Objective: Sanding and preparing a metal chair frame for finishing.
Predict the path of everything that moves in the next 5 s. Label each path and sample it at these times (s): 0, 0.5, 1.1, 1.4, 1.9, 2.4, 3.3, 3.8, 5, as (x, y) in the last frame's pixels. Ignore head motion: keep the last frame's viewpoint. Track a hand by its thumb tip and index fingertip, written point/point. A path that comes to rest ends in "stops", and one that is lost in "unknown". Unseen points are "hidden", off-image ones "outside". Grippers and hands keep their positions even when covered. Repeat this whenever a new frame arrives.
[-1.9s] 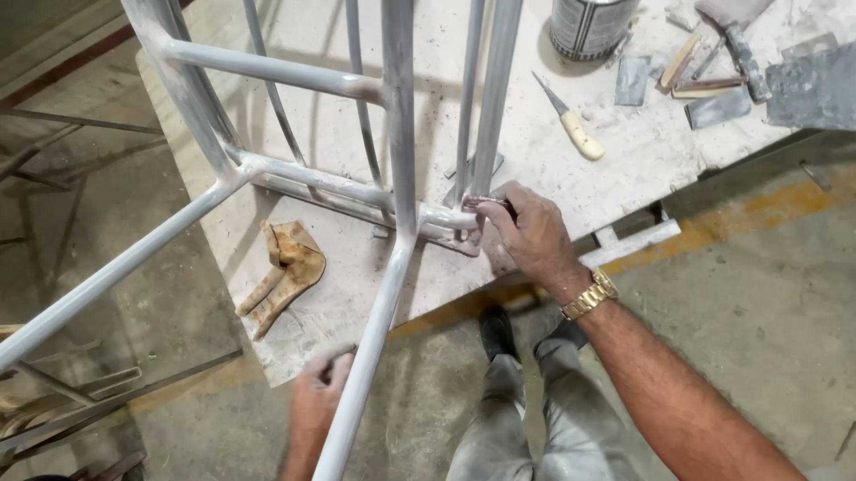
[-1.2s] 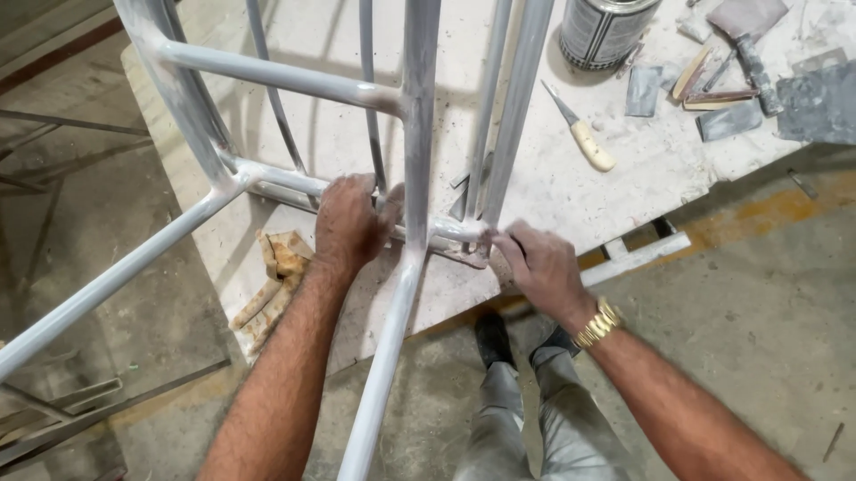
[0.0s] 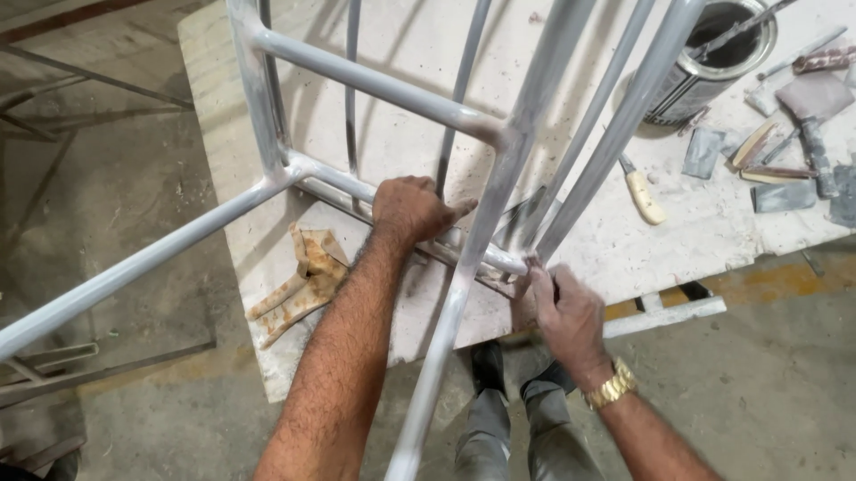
small folded piece of reddish sandpaper: (532, 262) (532, 254) (531, 256) (530, 255) (525, 289) (543, 288) (542, 266) (545, 262) (532, 262)
left hand: (474, 208)/(425, 214) (475, 207)/(425, 216) (475, 207)/(426, 219) (476, 206)/(426, 213) (477, 201)/(428, 204) (446, 204)/(430, 205) (461, 202)/(417, 200) (454, 200)/(419, 188) (450, 195)/(407, 201)
right hand: (536, 274)/(546, 290) (542, 264)/(547, 284) (540, 268)/(548, 289) (535, 267)/(541, 296) (535, 282)/(541, 299) (555, 295)/(540, 301) (545, 272)/(545, 256) (540, 280)/(552, 258) (523, 282)/(543, 259)

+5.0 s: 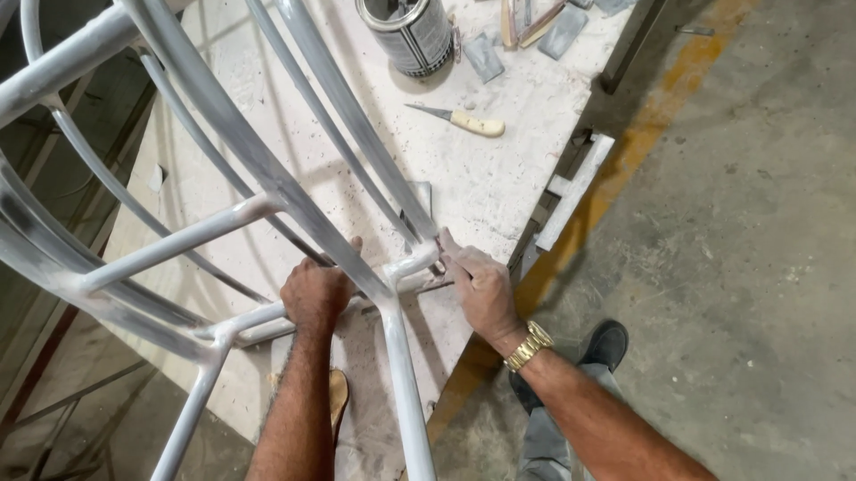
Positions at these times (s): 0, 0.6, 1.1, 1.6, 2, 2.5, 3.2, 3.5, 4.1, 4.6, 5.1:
small folded piece of reddish sandpaper: (440, 244) (456, 248) (453, 252) (447, 248) (453, 236) (454, 254) (453, 259) (452, 262) (439, 240) (450, 265) (453, 269)
left hand: (359, 255)/(344, 285) (361, 264)/(337, 265) (363, 260)/(342, 272) (362, 257)/(343, 275) (361, 256)/(349, 283) (364, 261)/(342, 282) (360, 257)/(348, 274) (361, 264)/(345, 281) stops
right hand: (447, 263)/(446, 235) (458, 260)/(469, 224) (463, 258)/(454, 236) (456, 259)/(448, 227) (462, 266)/(456, 228) (461, 259)/(451, 231) (456, 257)/(446, 241) (466, 275)/(457, 232) (455, 268)/(450, 221) (469, 299)/(463, 245) (463, 298)/(459, 242)

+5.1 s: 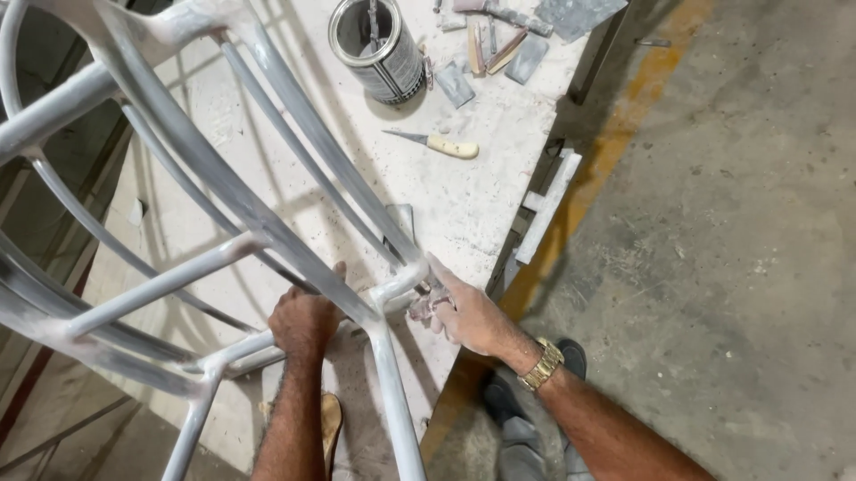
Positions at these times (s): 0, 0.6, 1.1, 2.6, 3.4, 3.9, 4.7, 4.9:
small folded piece of reddish sandpaper: (431, 275) (410, 307) (417, 243) (429, 277) (418, 253) (417, 253) (421, 244) (429, 260)
left hand: (350, 277)/(323, 292) (344, 272)/(333, 289) (344, 274)/(334, 296) (342, 273)/(335, 302) (345, 271)/(340, 305) (343, 272)/(340, 303) (344, 274)/(335, 307) (341, 275)/(333, 304)
right hand: (441, 303)/(436, 249) (432, 328)/(429, 287) (421, 245)/(424, 250) (425, 273)/(434, 280) (426, 256)/(433, 266) (422, 250)/(426, 258) (425, 246)/(427, 257) (431, 257)/(435, 267)

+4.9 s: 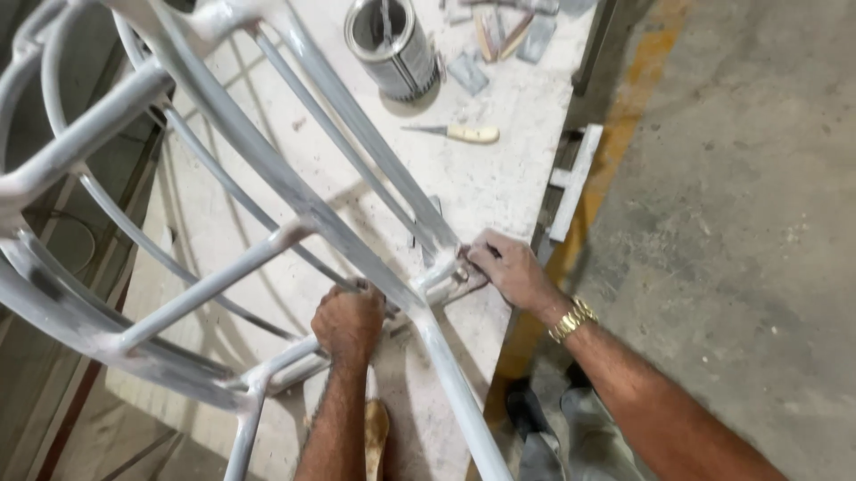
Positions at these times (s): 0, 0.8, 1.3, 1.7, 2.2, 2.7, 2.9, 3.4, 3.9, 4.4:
small folded piece of reddish sandpaper: (467, 251) (444, 235) (474, 284) (473, 249) (467, 257) (465, 263) (477, 254) (475, 252) (473, 255) (462, 269)
left hand: (376, 273)/(368, 304) (378, 279)/(365, 304) (374, 278)/(364, 297) (376, 273)/(359, 299) (378, 273)/(358, 294) (386, 282)/(371, 262) (379, 273)/(363, 295) (381, 270)/(365, 288) (383, 267)/(368, 288) (390, 279)/(375, 257)
right hand: (469, 247)/(472, 258) (456, 231)/(462, 247) (483, 282)/(495, 297) (482, 265)/(480, 244) (473, 264)/(474, 246) (472, 270)/(474, 249) (479, 265)/(484, 245) (471, 269)/(482, 242) (470, 276)/(485, 240) (461, 283)/(481, 249)

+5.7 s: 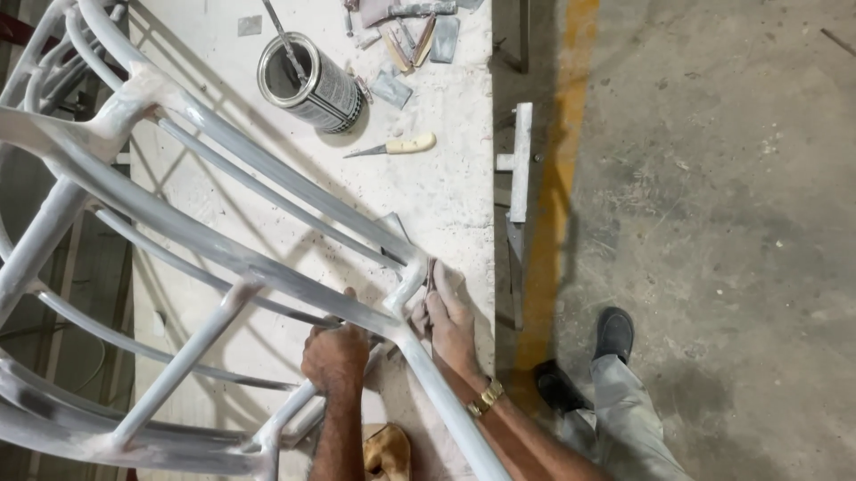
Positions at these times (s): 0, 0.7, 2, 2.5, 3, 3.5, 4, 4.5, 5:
small folded piece of reddish sandpaper: (431, 273) (434, 259) (430, 255) (423, 279) (440, 249) (434, 275) (426, 292) (436, 256) (429, 277)
right hand: (432, 293)/(432, 264) (428, 289)/(424, 262) (432, 281)/(438, 251) (423, 307)/(430, 273) (438, 276)/(442, 248) (434, 298)/(446, 265) (427, 298)/(443, 265) (436, 290)/(445, 255) (442, 257)/(448, 226)

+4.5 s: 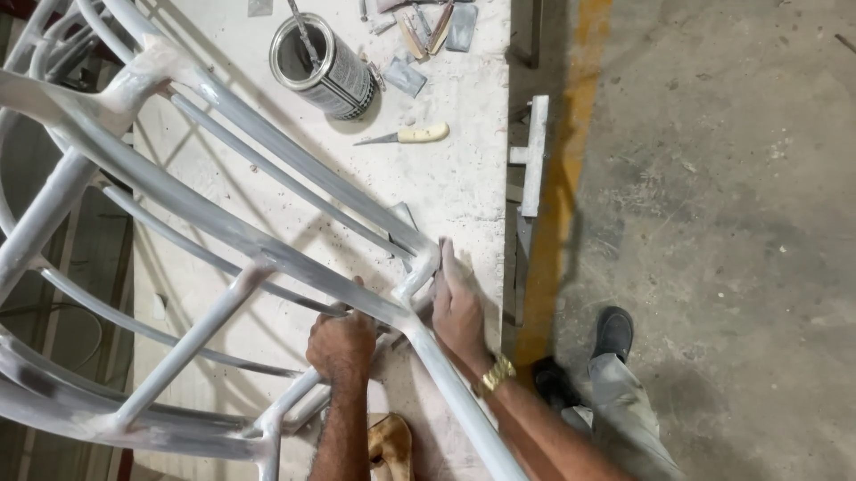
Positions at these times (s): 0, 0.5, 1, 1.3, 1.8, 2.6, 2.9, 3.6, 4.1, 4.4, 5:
small folded piece of reddish sandpaper: (440, 250) (432, 271) (440, 254) (441, 258) (451, 248) (528, 333) (573, 348) (470, 247) (486, 205) (585, 282) (619, 289)
left hand: (366, 291)/(359, 318) (363, 283)/(354, 307) (360, 285)/(358, 317) (365, 285)/(360, 315) (364, 289)/(359, 326) (362, 284)/(362, 320) (369, 281)/(359, 317) (370, 281)/(363, 311) stops
right hand: (439, 285)/(449, 250) (446, 252)/(453, 221) (438, 277)/(448, 241) (443, 276)/(439, 249) (461, 265)/(461, 238) (552, 340)/(537, 337) (591, 351)/(588, 356) (468, 265)/(471, 256) (477, 220)/(474, 217) (582, 291)/(572, 286) (626, 295)/(634, 302)

